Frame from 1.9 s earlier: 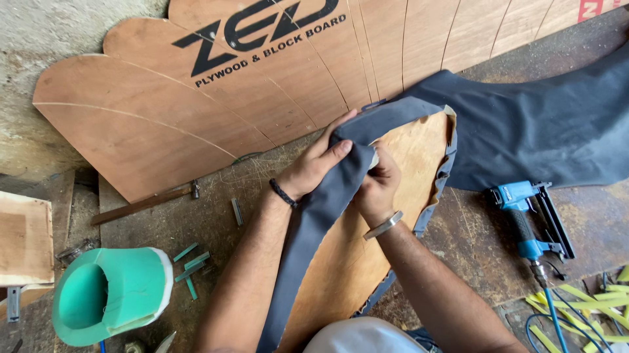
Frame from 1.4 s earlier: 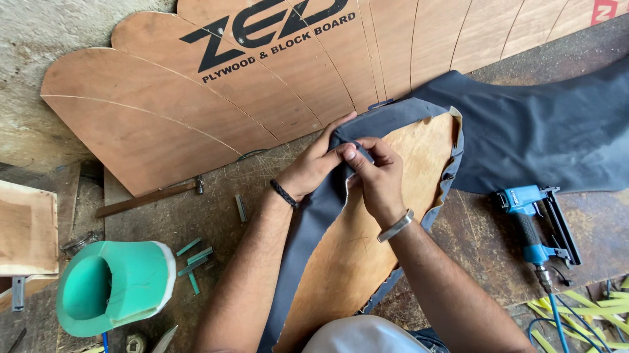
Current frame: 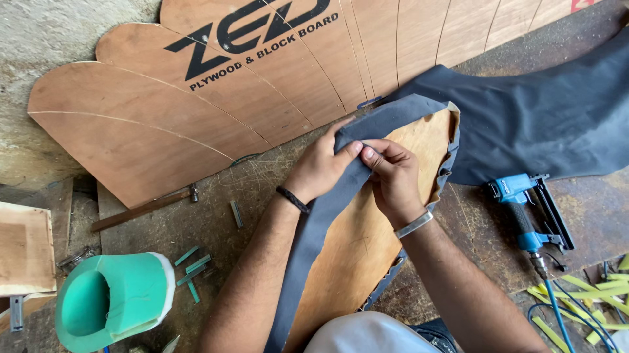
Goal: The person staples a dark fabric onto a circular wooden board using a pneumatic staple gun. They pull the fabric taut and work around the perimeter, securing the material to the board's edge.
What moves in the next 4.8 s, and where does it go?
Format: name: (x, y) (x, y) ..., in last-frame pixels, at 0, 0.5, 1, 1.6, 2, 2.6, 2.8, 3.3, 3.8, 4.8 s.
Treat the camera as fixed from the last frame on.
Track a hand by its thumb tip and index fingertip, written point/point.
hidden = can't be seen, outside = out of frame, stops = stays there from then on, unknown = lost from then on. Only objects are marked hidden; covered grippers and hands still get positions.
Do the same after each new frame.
wooden board covered in dark fabric: (362, 224) (354, 217) (346, 223) (334, 221) (336, 215) (337, 213) (335, 209) (327, 211) (339, 212) (352, 225)
blue pneumatic staple gun: (526, 213) (528, 206) (404, 176) (345, 173) (364, 186) (369, 201) (369, 201) (369, 201) (358, 190) (322, 216)
left hand: (360, 144)/(353, 118) (327, 153)/(299, 141) (324, 160)/(286, 148) (304, 171)/(281, 156) (274, 201)/(300, 202) (290, 199)/(306, 200) (287, 198)/(302, 202) (289, 208)/(283, 186) (298, 216)/(278, 190) (320, 228)/(296, 192)
right hand: (367, 151)/(363, 146) (508, 231)/(549, 215) (398, 193)/(401, 169) (339, 189)/(346, 175) (350, 209)/(359, 172) (283, 195)/(286, 216) (280, 200)/(289, 215) (288, 212)/(293, 223) (366, 212)/(370, 183) (322, 229)/(333, 220)

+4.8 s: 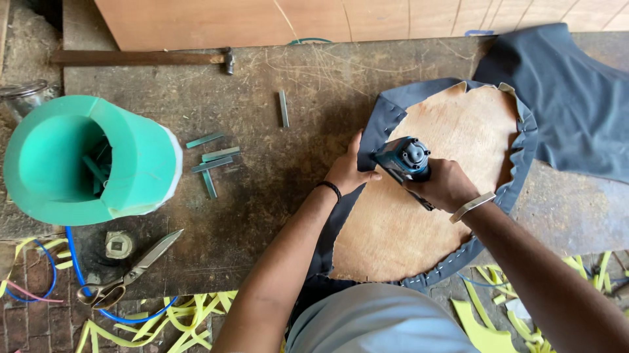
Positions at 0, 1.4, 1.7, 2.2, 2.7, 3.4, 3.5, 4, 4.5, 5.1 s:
wooden board covered in dark fabric: (425, 184) (450, 177) (450, 184) (446, 178) (449, 175) (449, 167) (446, 170) (454, 175) (437, 199) (435, 132)
blue pneumatic staple gun: (406, 167) (468, 181) (469, 170) (420, 168) (403, 190) (379, 218) (378, 219) (418, 211) (493, 208) (555, 207)
left hand: (381, 176)/(360, 127) (368, 187)/(369, 162) (371, 198)/(369, 161) (371, 194)/(367, 156) (373, 202)/(365, 159) (352, 225)/(344, 198) (352, 232)/(346, 199) (346, 246)/(342, 210) (421, 122)/(409, 95) (392, 48)/(364, 64)
right hand: (406, 182)/(418, 176) (364, 195)/(370, 211) (451, 197)/(480, 170) (426, 187)/(437, 194) (409, 209)/(422, 206) (388, 232)/(392, 223) (388, 233)/(393, 226) (416, 229)/(430, 230) (481, 230)/(488, 203) (536, 220)/(551, 202)

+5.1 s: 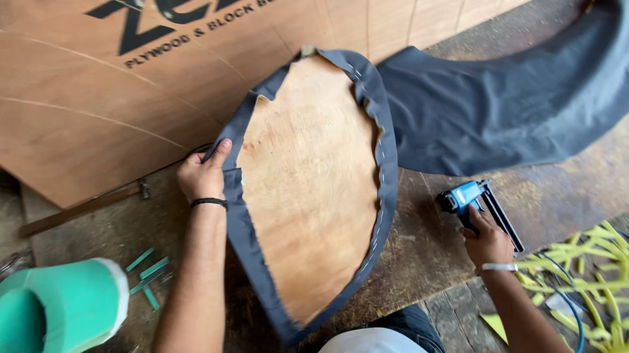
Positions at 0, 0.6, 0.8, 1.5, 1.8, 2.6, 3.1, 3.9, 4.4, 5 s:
wooden board covered in dark fabric: (310, 186) (334, 227) (328, 220) (333, 208) (318, 202) (336, 200) (332, 199) (336, 209) (334, 215) (357, 200)
blue pneumatic staple gun: (475, 211) (467, 232) (467, 232) (467, 232) (467, 232) (467, 232) (496, 216) hidden hidden hidden
left hand: (227, 142)/(219, 158) (268, 262)/(263, 215) (217, 173)/(254, 158) (312, 146)/(313, 72) outside/(411, 10) (376, 72)/(406, 27) (363, 64)/(384, 29) (370, 78)/(393, 38) (375, 101)/(402, 41) (371, 82)/(393, 24)
right hand: (464, 229)/(471, 207) outside/(343, 47) (376, 29)/(373, 56) (404, 7)/(388, 39) (378, 28)/(360, 64) (447, 181)/(459, 177) (459, 214)/(475, 198) (470, 116)/(458, 86) (447, 135)/(455, 126) (445, 169)/(456, 174)

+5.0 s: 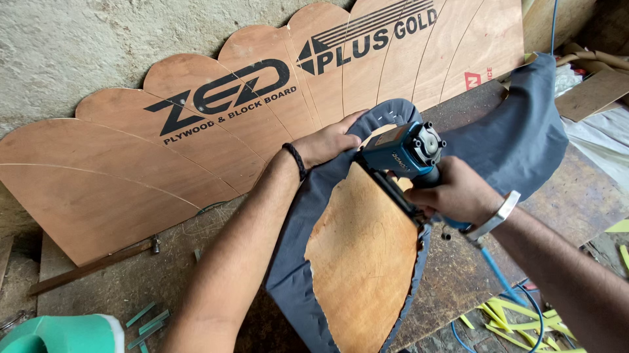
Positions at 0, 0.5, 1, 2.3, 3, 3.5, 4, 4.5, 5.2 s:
wooden board covered in dark fabric: (354, 230) (354, 228) (358, 228) (365, 224) (368, 228) (372, 226) stops
blue pneumatic staple gun: (408, 172) (426, 134) (407, 147) (412, 149) (396, 188) (388, 213) (390, 183) (371, 210) (367, 217)
left hand: (355, 145)/(366, 109) (356, 147)/(370, 107) (359, 157)/(368, 112) (356, 168)/(363, 117) (345, 186)/(353, 132) (346, 186)/(343, 144) (347, 194)/(340, 144) (346, 198)/(327, 164) (337, 233)/(321, 167)
right hand: (412, 199)/(421, 202) (425, 165)/(424, 159) (411, 178)/(424, 182) (419, 175)/(429, 178) (407, 211)/(418, 206) (404, 239)/(417, 237) (404, 207)/(411, 200) (384, 231)/(397, 231) (379, 243)/(389, 242)

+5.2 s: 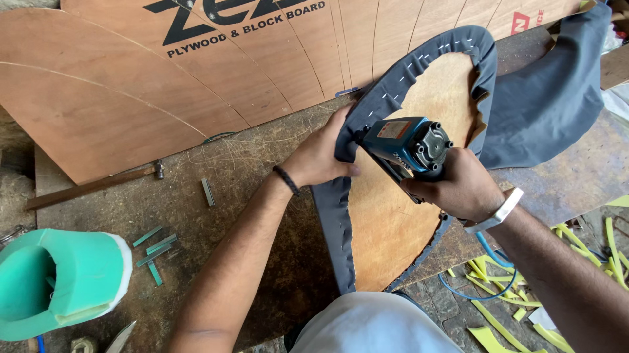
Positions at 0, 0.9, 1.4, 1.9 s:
wooden board covered in dark fabric: (403, 167) (409, 169) (343, 199) (341, 206)
blue pneumatic staple gun: (411, 152) (465, 179) (502, 169) (491, 183)
left hand: (361, 175)/(354, 102) (366, 211)/(361, 201) (357, 255)/(366, 240) (320, 246)/(309, 224)
right hand: (407, 187)/(416, 188) (449, 199)/(456, 194) (494, 190)/(511, 167) (417, 210)/(419, 190)

